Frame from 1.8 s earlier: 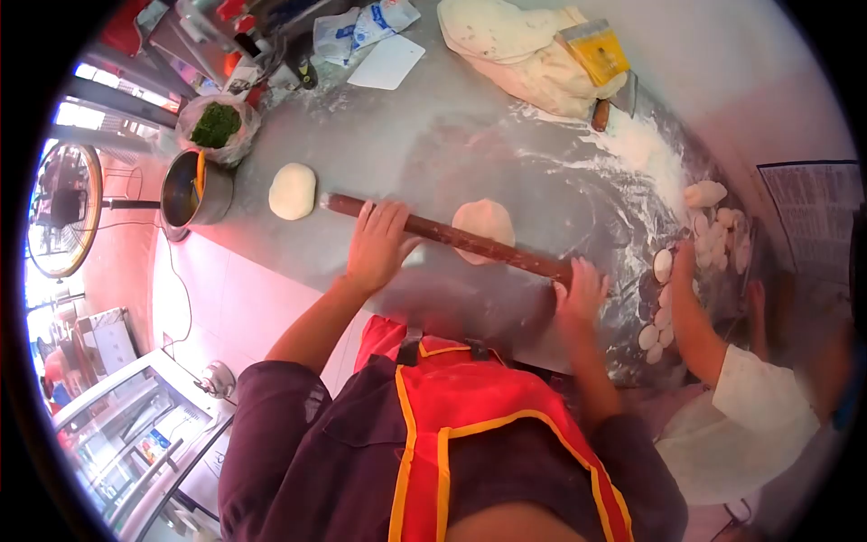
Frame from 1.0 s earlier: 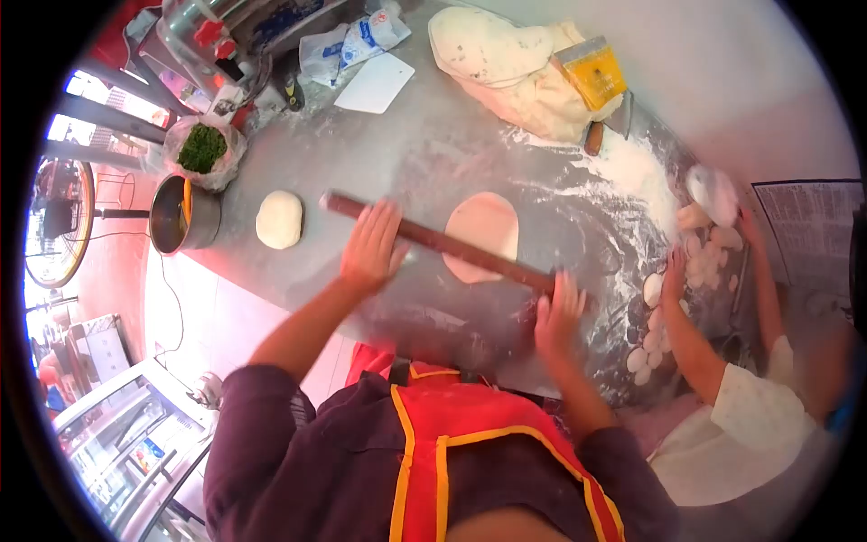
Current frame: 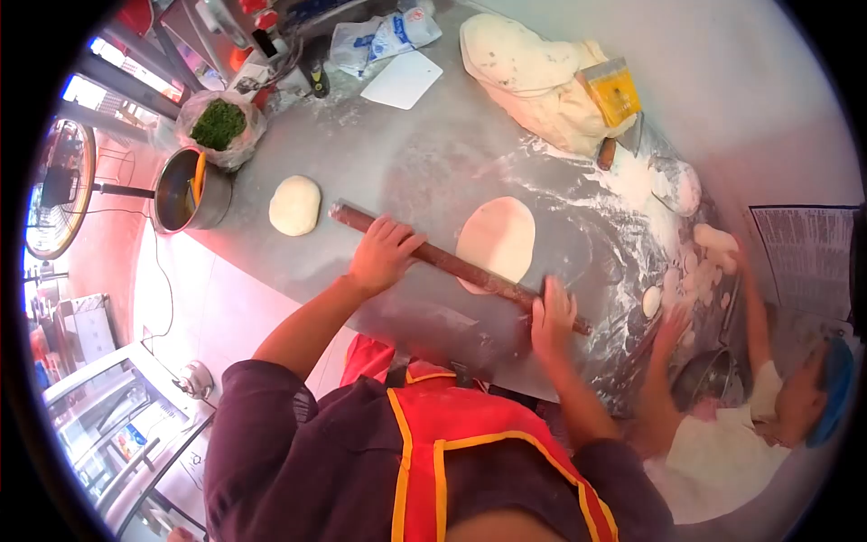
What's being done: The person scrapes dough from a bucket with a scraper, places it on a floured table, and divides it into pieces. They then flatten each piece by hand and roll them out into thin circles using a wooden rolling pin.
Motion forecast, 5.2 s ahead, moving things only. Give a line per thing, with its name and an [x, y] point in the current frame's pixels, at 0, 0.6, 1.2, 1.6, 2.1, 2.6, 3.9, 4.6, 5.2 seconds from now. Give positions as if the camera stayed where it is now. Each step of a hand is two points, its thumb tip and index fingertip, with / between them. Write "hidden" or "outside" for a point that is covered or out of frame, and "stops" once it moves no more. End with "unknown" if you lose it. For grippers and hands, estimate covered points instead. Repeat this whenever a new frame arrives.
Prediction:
wooden rolling pin: [461, 268] [417, 303] [478, 233] [475, 246] [455, 300] [478, 234] [453, 282] [456, 270] [455, 302]
flat dough round: [496, 244] [437, 254] [487, 254] stops
left hand: [418, 260]/[425, 232] [390, 311]/[393, 294] [454, 192]/[446, 155] [439, 221]/[430, 181] [406, 284]/[394, 242] [445, 180]/[435, 141] [411, 265]/[404, 232] [408, 252]/[401, 212] [409, 287]/[415, 251]
right hand: [537, 288]/[555, 265] [441, 221]/[449, 219] [569, 240]/[586, 220] [554, 269]/[573, 248] [536, 326]/[557, 303] [574, 233]/[593, 214] [529, 309]/[545, 288] [522, 312]/[546, 288] [513, 358]/[524, 342]

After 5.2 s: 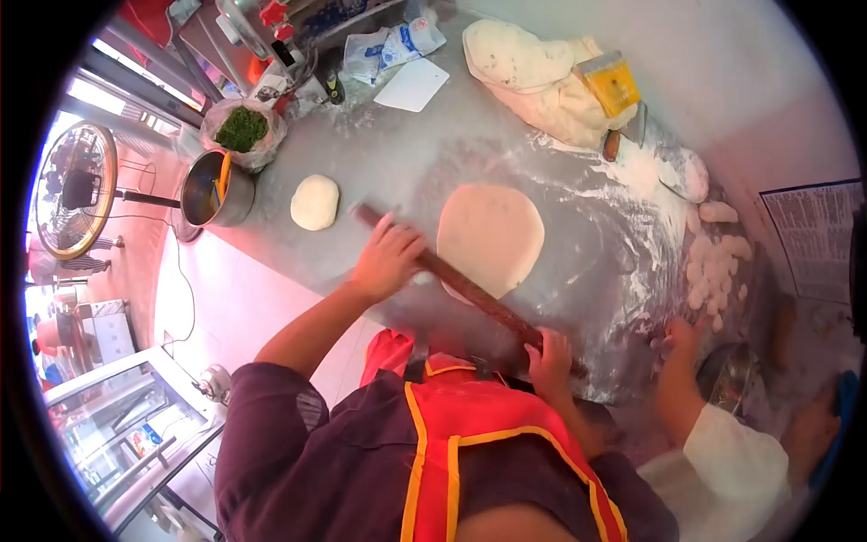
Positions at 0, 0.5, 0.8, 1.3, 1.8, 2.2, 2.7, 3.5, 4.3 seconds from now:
wooden rolling pin: [467, 289] [548, 251] [482, 269] [453, 279] [362, 183] [362, 183] [362, 183] [362, 183] [377, 201]
flat dough round: [490, 241] [490, 241] [490, 241] [490, 241] [489, 240] [506, 246] [540, 180] [455, 266] [506, 245]
left hand: [423, 275]/[428, 239] [586, 233]/[591, 197] [462, 244]/[475, 219] [373, 314]/[371, 294] [426, 254]/[415, 235] [482, 239]/[480, 230] [514, 175]/[505, 174] [416, 265]/[407, 254] [334, 299]/[323, 283]
right hand: [527, 346]/[537, 329] [543, 361]/[561, 347] [510, 363]/[527, 343] [533, 275]/[545, 252] [526, 233]/[536, 232] [542, 237]/[538, 234] [565, 202]/[569, 199] [497, 291]/[496, 293] [517, 263]/[541, 232]

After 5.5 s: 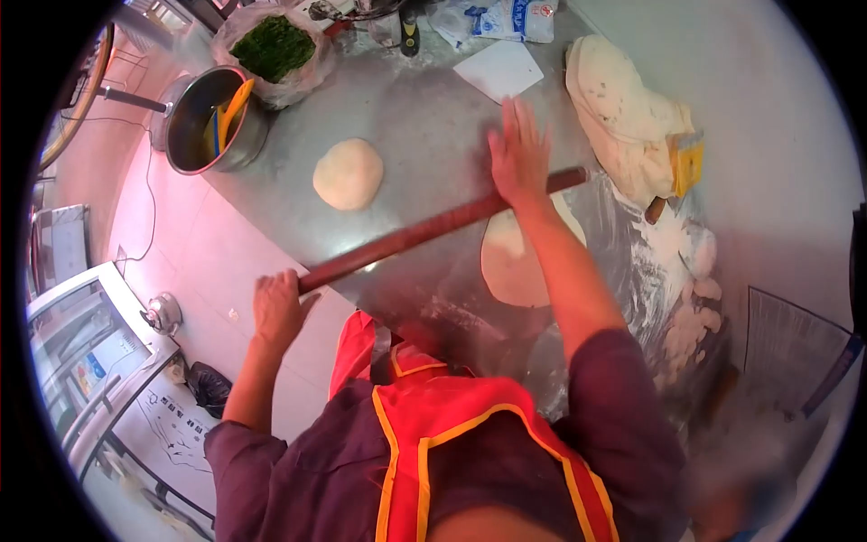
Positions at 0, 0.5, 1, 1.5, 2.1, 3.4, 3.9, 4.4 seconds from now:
wooden rolling pin: [427, 229] [461, 286] [491, 349] [445, 258] [407, 167] stops
flat dough round: [526, 252] [526, 252] [526, 252] [526, 252] [511, 245] [624, 102] stops
small dough piece: [348, 175] [348, 175] [348, 175] [348, 175] [348, 175] [334, 170] [359, 162] [572, 271]
left hand: [319, 300]/[300, 291] [366, 347]/[346, 342] [415, 395]/[401, 387] [364, 339]/[348, 335] [480, 262]/[484, 248] [339, 171]/[321, 165] [385, 159]/[369, 143] [581, 266]/[589, 234]
right hand: [491, 149]/[504, 114] [518, 236]/[532, 203] [545, 348]/[563, 327] [515, 202]/[539, 174] [513, 312]/[514, 306] [646, 253]/[660, 255] [608, 289]/[627, 281] [609, 303]/[627, 289]

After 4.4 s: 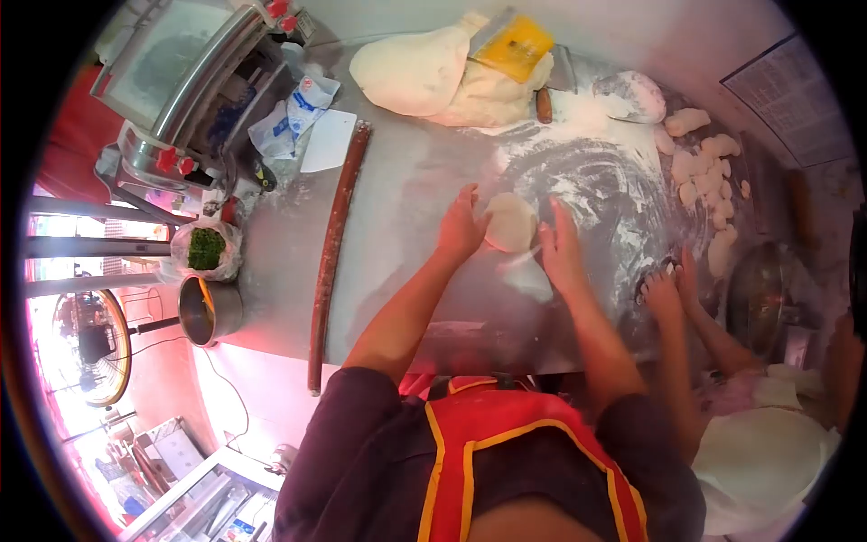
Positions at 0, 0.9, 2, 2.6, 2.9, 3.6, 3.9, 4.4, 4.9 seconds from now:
wooden rolling pin: [331, 251] [356, 266] [437, 203] [424, 231] [391, 232] [361, 254] [367, 260] [439, 289] [439, 216]
small dough piece: [509, 224] [449, 245] [453, 213] [453, 213] [451, 219] [492, 182] [502, 187] [447, 246] [447, 246]
left hand: [487, 218]/[472, 188] [343, 334]/[327, 327] [377, 169]/[357, 147] [381, 266]/[373, 255] [354, 289]/[343, 284] [338, 327]/[324, 319] [340, 331]/[326, 322] [379, 322]/[370, 304] [377, 180]/[358, 155]
right hand: [540, 226]/[551, 199] [436, 259]/[443, 218] [514, 169]/[524, 143] [444, 215]/[447, 194] [439, 261]/[434, 244] [494, 164]/[499, 154] [478, 192]/[484, 165] [523, 267]/[515, 232] [513, 160]/[525, 136]

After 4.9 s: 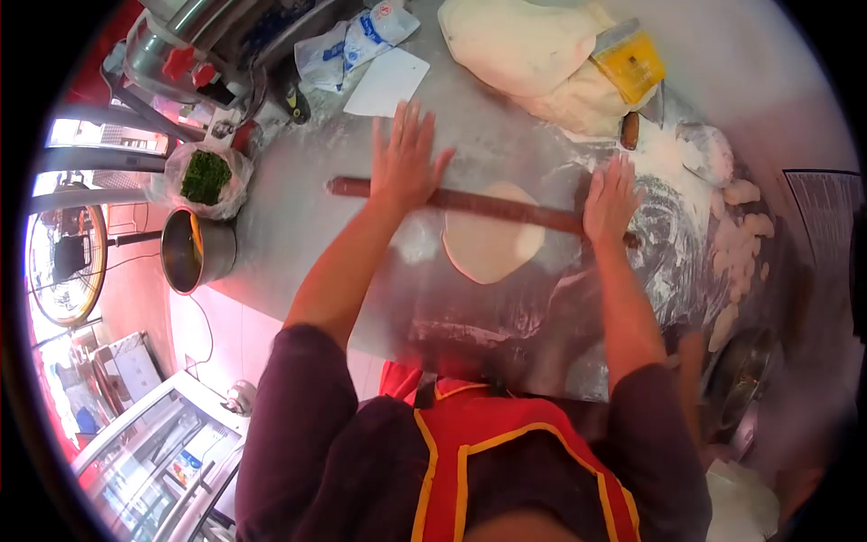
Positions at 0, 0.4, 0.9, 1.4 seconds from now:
wooden rolling pin: [488, 206] [473, 284] [473, 254] [466, 287]
left hand: [443, 152]/[429, 116] [411, 292]/[391, 250] [411, 243]/[391, 204] [390, 293]/[381, 269]
right hand: [594, 181]/[614, 161] [555, 307]/[576, 281] [562, 265]/[582, 239] [547, 269]/[566, 241]

